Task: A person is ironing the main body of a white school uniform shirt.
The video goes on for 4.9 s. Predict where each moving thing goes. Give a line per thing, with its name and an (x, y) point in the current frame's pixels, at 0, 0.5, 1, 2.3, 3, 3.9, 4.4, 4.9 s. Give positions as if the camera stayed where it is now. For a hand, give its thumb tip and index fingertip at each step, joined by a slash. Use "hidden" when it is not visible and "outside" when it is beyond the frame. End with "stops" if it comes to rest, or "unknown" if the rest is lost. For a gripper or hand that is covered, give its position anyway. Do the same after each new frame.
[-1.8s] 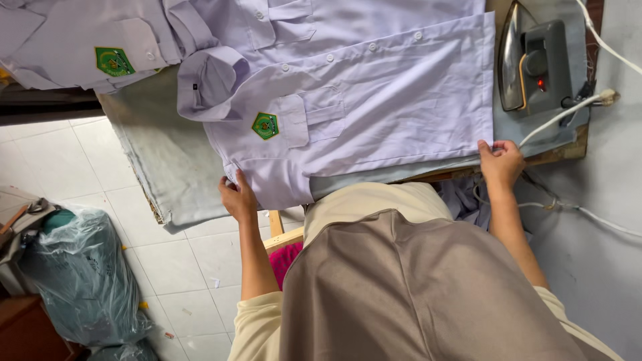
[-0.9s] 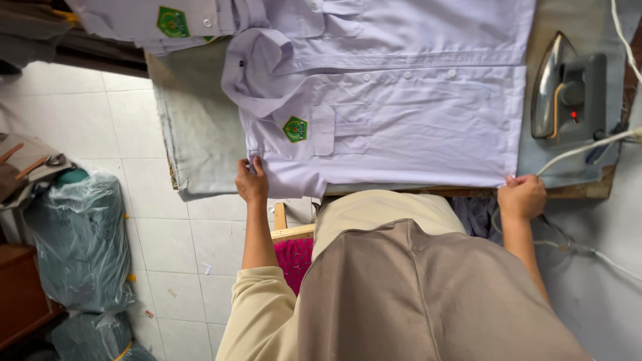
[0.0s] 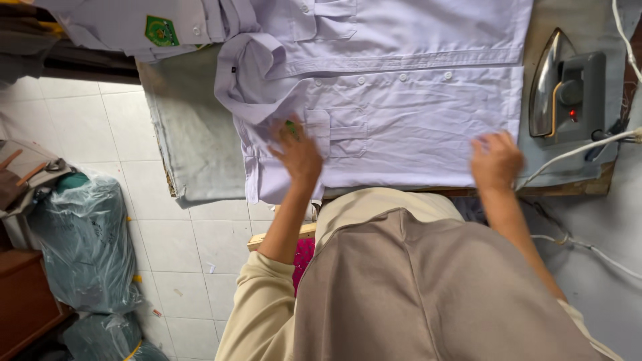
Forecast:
white school uniform shirt: (383, 72) (384, 84) (387, 80) (383, 65) (386, 67) (375, 63) (371, 56) (368, 57)
grey electric iron: (567, 90) (567, 90) (567, 90) (567, 90) (567, 90) (498, 137) (473, 78) (471, 77)
left hand: (312, 139)/(291, 116) (351, 146)/(344, 115) (294, 111)/(280, 82) (275, 66)/(273, 67) (362, 175)/(361, 146) (373, 127)/(366, 98) (394, 75)/(387, 60) (396, 68)/(391, 67)
right hand: (473, 140)/(478, 139) (410, 114)/(417, 118) (475, 199)/(470, 207) (489, 56)/(495, 53) (461, 191)/(483, 155) (501, 123)/(526, 136) (476, 58)/(502, 69) (474, 57)/(498, 70)

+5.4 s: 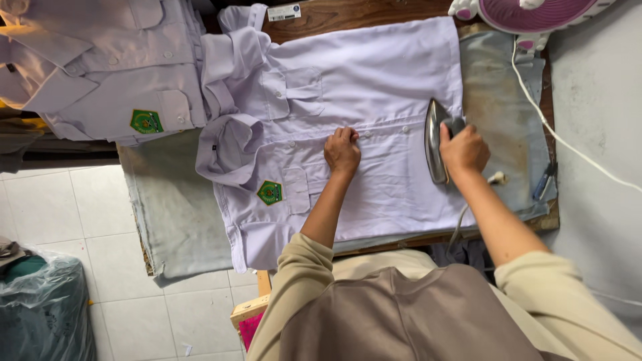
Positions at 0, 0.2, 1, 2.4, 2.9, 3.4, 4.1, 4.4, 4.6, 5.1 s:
grey electric iron: (442, 141) (447, 158) (463, 151) (405, 174) (400, 179) (392, 180) (389, 161) (417, 174) (442, 156) (400, 185)
left hand: (357, 134)/(354, 137) (351, 131)/(350, 134) (301, 338)/(301, 338) (221, 210)/(223, 217) (214, 213)/(219, 217) (219, 192)/(216, 201) (216, 193)/(219, 200) stops
right hand: (443, 128)/(466, 135) (444, 148)/(468, 156) (448, 170)/(470, 155) (393, 169)/(418, 169) (395, 169)/(419, 177) (386, 170)/(411, 179) (382, 144)/(407, 153) (404, 166)/(433, 169) (424, 160)/(453, 152) (382, 207)/(400, 190)

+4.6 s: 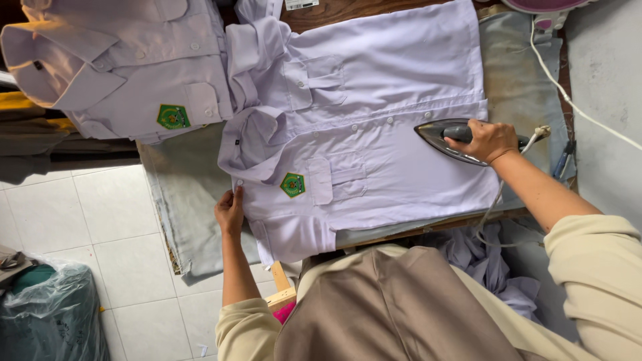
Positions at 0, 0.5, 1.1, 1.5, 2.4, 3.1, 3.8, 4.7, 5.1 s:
grey electric iron: (465, 138) (423, 170) (472, 195) (500, 175) (503, 172) (407, 194) (379, 144) (381, 160) (408, 168)
right hand: (447, 143)/(476, 134) (406, 192)/(423, 175) (454, 202)/(478, 196) (477, 189)/(501, 182) (482, 177)/(514, 172) (386, 202)/(409, 197) (369, 133)/(394, 138) (371, 148)/(396, 155) (392, 162)/(420, 162)

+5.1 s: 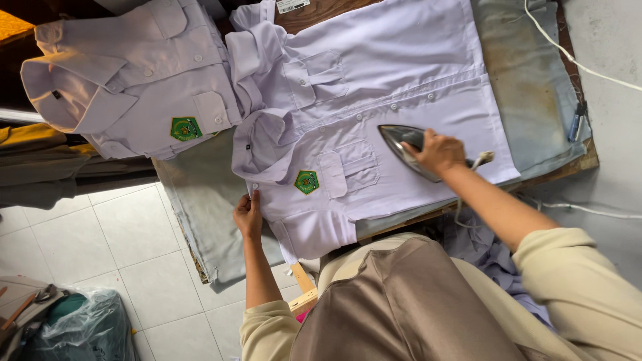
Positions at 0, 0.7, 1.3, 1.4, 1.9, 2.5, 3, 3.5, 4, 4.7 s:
white school uniform shirt: (371, 112) (370, 112) (365, 113) (364, 112) (368, 114) (368, 116) (368, 113) (369, 113) (357, 122) (353, 121)
grey electric iron: (416, 150) (469, 116) (348, 150) (341, 139) (353, 151) (359, 151) (379, 178) (344, 152) (348, 192) (316, 171)
left hand: (255, 192)/(259, 198) (255, 191)/(256, 204) (255, 192)/(257, 197) (255, 193)/(257, 199) (256, 192)/(259, 199) (256, 193)/(258, 200) (255, 193)/(259, 199) (256, 192)/(259, 199) (273, 194)/(252, 180) (252, 152)/(255, 154)
right hand: (400, 146)/(427, 143) (461, 107)/(487, 109) (339, 138)/(363, 138) (331, 128)/(354, 129) (344, 140)/(369, 142) (349, 145)/(376, 142) (368, 179)/(393, 174) (335, 143)/(357, 145) (341, 182)/(367, 184) (303, 161)/(329, 159)

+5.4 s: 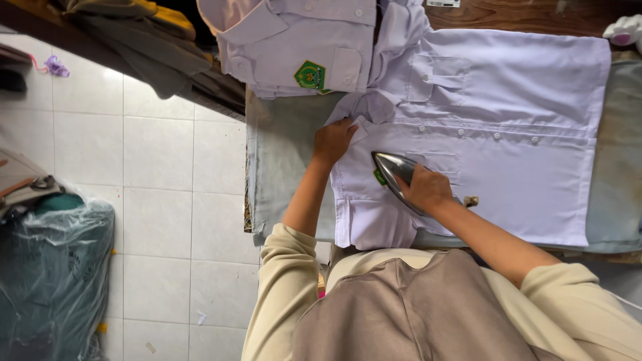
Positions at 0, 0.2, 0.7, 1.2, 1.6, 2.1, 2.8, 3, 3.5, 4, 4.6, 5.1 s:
white school uniform shirt: (469, 132) (469, 132) (456, 134) (450, 141) (448, 145) (444, 153) (444, 153) (444, 153) (445, 149) (445, 149) (461, 141) (468, 138)
grey electric iron: (404, 180) (390, 160) (383, 158) (384, 165) (379, 172) (363, 182) (342, 182) (343, 190) (387, 186) (368, 192) (402, 166) (445, 217)
left hand: (357, 126)/(350, 126) (358, 125)/(350, 123) (338, 199)/(333, 210) (333, 204)/(328, 214) (335, 213)/(331, 219) (352, 222)/(342, 217) (340, 216)/(344, 220) (337, 213)/(341, 219) (306, 276)/(310, 280) (318, 295)/(309, 288) (339, 202)/(331, 210) (340, 203)/(333, 208)
right hand: (394, 178)/(419, 179) (382, 153)/(406, 155) (371, 157)/(395, 151) (366, 168)/(388, 155) (369, 179)/(386, 161) (348, 190)/(368, 174) (331, 193)/(347, 176) (345, 201)/(349, 183) (371, 194)/(385, 176) (355, 200)/(374, 186) (381, 168)/(405, 155) (428, 224)/(451, 216)

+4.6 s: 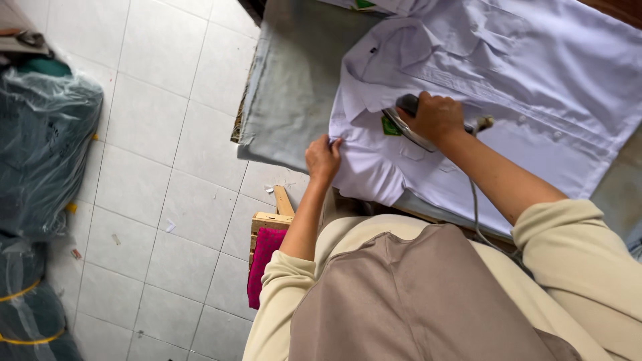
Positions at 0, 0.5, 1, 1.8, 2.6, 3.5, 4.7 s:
white school uniform shirt: (492, 108) (500, 106) (506, 110) (518, 112) (518, 108) (519, 113) (511, 112)
grey electric iron: (419, 118) (443, 184) (460, 201) (460, 199) (464, 152) (502, 181) outside
left hand: (340, 140)/(330, 146) (341, 141)/(332, 145) (409, 208)/(391, 198) (389, 201)/(386, 199) (390, 204)/(387, 199) (427, 164)/(432, 138) (425, 145)/(425, 140)
right hand: (396, 114)/(426, 108) (423, 186)/(449, 186) (441, 207)/(466, 208) (440, 207)/(462, 205) (447, 142)/(468, 153) (494, 173)/(511, 185) (638, 181)/outside

